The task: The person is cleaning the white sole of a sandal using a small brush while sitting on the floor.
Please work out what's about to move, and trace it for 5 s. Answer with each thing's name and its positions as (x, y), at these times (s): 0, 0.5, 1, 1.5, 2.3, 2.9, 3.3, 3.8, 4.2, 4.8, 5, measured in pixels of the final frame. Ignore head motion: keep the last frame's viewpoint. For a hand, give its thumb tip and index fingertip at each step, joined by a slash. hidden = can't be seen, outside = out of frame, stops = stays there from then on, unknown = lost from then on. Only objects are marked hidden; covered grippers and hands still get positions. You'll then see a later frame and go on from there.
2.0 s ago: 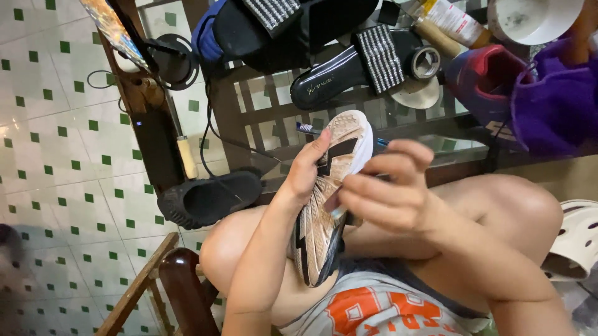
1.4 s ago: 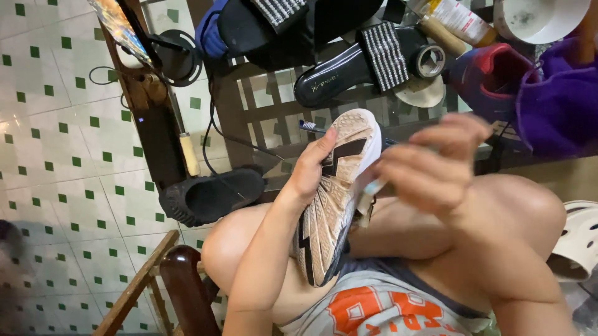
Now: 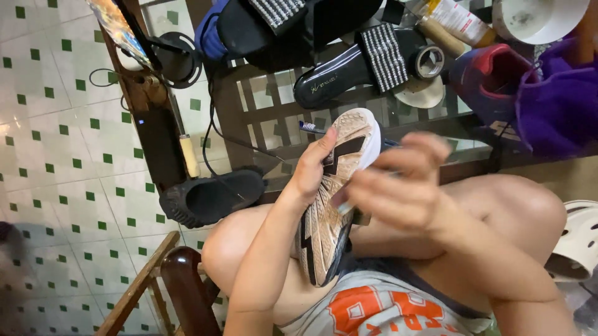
small reddish-brown scrubbing pad: (343, 199) (335, 205) (357, 194) (386, 168) (380, 171) (343, 206) (398, 145) (371, 177) (362, 190) (354, 211) (358, 197)
left hand: (332, 130)/(360, 132) (330, 127)/(359, 136) (332, 130)/(359, 133) (328, 127)/(352, 124) (328, 130)/(351, 123) (325, 128)/(346, 125) (328, 129)/(350, 139) (333, 131)/(359, 137) (335, 134)/(358, 139) (332, 133)/(358, 136) (333, 132)/(360, 141)
right hand: (329, 201)/(345, 190) (327, 208)/(340, 201) (345, 195)/(364, 183) (412, 168)/(395, 159) (378, 180)/(378, 167) (327, 215)/(347, 195) (417, 116)/(399, 140) (390, 165)/(372, 170) (367, 190)/(367, 185) (352, 214)/(359, 204) (369, 192)/(364, 191)

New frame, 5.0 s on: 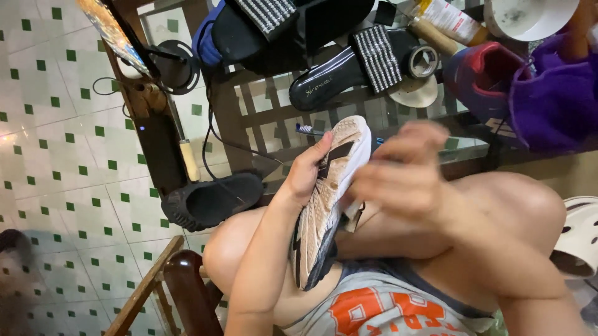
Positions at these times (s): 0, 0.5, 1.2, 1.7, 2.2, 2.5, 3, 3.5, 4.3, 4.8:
white sandal with tan and black tread: (328, 202) (324, 198) (327, 200) (327, 200) (325, 200) (326, 201) (327, 200) (324, 197) (342, 174) (329, 172)
small reddish-brown scrubbing pad: (349, 198) (336, 223) (360, 181) (330, 208) (331, 215) (347, 195) (324, 214) (413, 129) (392, 94) (401, 103)
left hand: (328, 134)/(355, 142) (322, 131)/(350, 142) (326, 131)/(355, 141) (326, 132)/(353, 140) (325, 132)/(354, 144) (327, 133)/(356, 141) (330, 132)/(357, 144) (316, 128)/(346, 141) (320, 113)/(362, 130) (309, 115)/(335, 121)
right hand: (360, 192)/(356, 191) (331, 221)/(336, 215) (358, 188)/(361, 166) (336, 248)/(332, 205) (325, 218)/(333, 207) (336, 203)/(350, 180) (316, 220)/(326, 217) (442, 128)/(419, 125) (412, 66)/(404, 84) (408, 79)/(400, 94)

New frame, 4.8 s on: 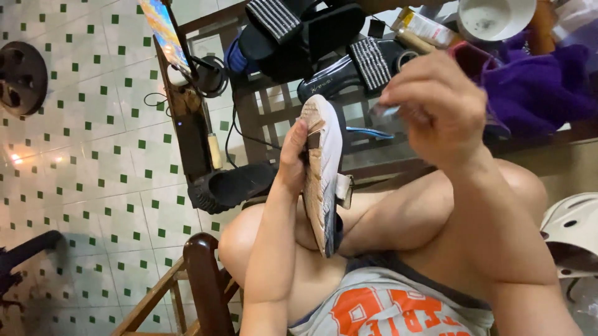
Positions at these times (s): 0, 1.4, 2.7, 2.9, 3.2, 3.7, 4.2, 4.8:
white sandal with tan and black tread: (323, 175) (327, 208) (329, 204) (326, 204) (329, 204) (328, 200) stops
small reddish-brown scrubbing pad: (386, 109) (363, 181) (382, 160) (352, 171) (344, 183) (345, 180) (340, 193) (332, 179)
left hand: (302, 122)/(328, 127) (320, 146)/(340, 147) (323, 144)/(341, 137) (321, 145)/(341, 136) (323, 143)/(341, 137) (320, 142)/(333, 133) (314, 140)/(326, 129) (324, 141)/(332, 134)
right hand: (391, 87)/(384, 101) (360, 193)/(355, 172) (396, 146)/(383, 151) (320, 209)/(327, 205) (350, 189)/(343, 174) (318, 216)/(324, 212) (330, 192)/(339, 189) (331, 172)/(334, 172)

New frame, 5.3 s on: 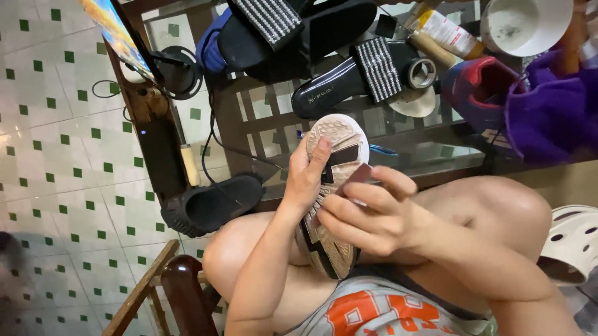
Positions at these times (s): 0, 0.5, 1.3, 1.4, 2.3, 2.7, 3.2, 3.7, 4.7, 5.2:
small reddish-brown scrubbing pad: (352, 183) (347, 197) (344, 198) (370, 164) (347, 185) (338, 191) (346, 183) (342, 204) (339, 200) (346, 183)
left hand: (324, 140)/(333, 132) (323, 140)/(331, 130) (322, 140)/(332, 128) (325, 139)/(334, 130) (321, 135)/(332, 129) (316, 134)/(327, 122) (312, 134)/(327, 130) (315, 136)/(330, 125) (317, 134)/(334, 126) (312, 133)/(328, 125)
right hand: (326, 216)/(326, 212) (348, 185)/(349, 184) (353, 199)/(345, 193) (385, 156)/(373, 154) (352, 195)/(348, 184) (349, 194)/(338, 188) (308, 226)/(324, 217) (330, 213)/(344, 200) (335, 197)/(338, 195) (325, 225)/(320, 229)

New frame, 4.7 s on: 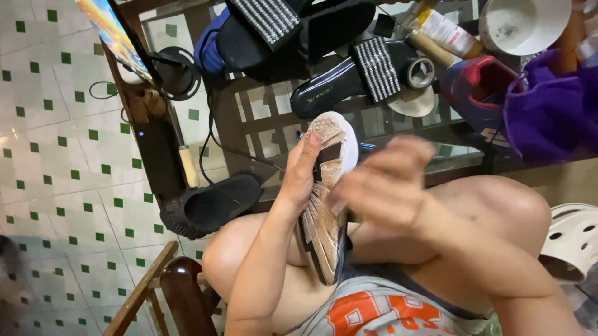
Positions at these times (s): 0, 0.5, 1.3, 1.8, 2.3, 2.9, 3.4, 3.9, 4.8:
small reddish-brown scrubbing pad: (338, 202) (345, 184) (336, 201) (337, 203) (343, 193) (329, 213) (334, 210) (354, 159) (339, 197)
left hand: (316, 135)/(333, 127) (310, 135)/(327, 127) (306, 133)/(324, 126) (305, 133)/(323, 126) (307, 132)/(327, 123) (301, 130)/(321, 125) (299, 127)/(326, 132) (317, 134)/(350, 144) (323, 134)/(348, 142)
right hand: (334, 199)/(337, 196) (325, 227)/(319, 231) (319, 245)/(314, 243) (327, 237)/(322, 237) (354, 191)/(343, 186) (313, 250)/(315, 244) (320, 253)/(315, 251) (367, 153)/(356, 150) (322, 248)/(336, 210)

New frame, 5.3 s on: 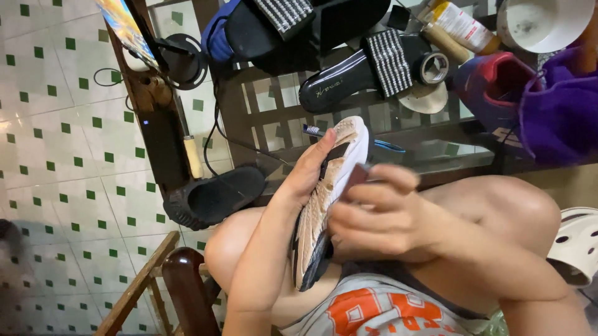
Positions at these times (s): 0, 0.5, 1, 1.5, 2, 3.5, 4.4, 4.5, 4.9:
small reddish-brown scrubbing pad: (355, 181) (358, 188) (366, 167) (361, 175) (347, 195) (374, 168) (358, 175) (366, 169) (361, 175)
left hand: (331, 131)/(350, 150) (329, 129)/(355, 139) (329, 130)/(358, 144) (334, 133)/(360, 146) (333, 135)/(358, 141) (338, 138)/(362, 142) (339, 139)/(361, 139) (339, 138)/(361, 142) (337, 136)/(361, 137)
right hand: (334, 232)/(335, 225) (349, 194)/(351, 198) (383, 164)/(366, 158) (381, 170)/(359, 168) (338, 227)/(333, 215) (372, 171)/(373, 156) (356, 178)/(362, 171) (335, 203)/(339, 206) (329, 212)/(332, 208)

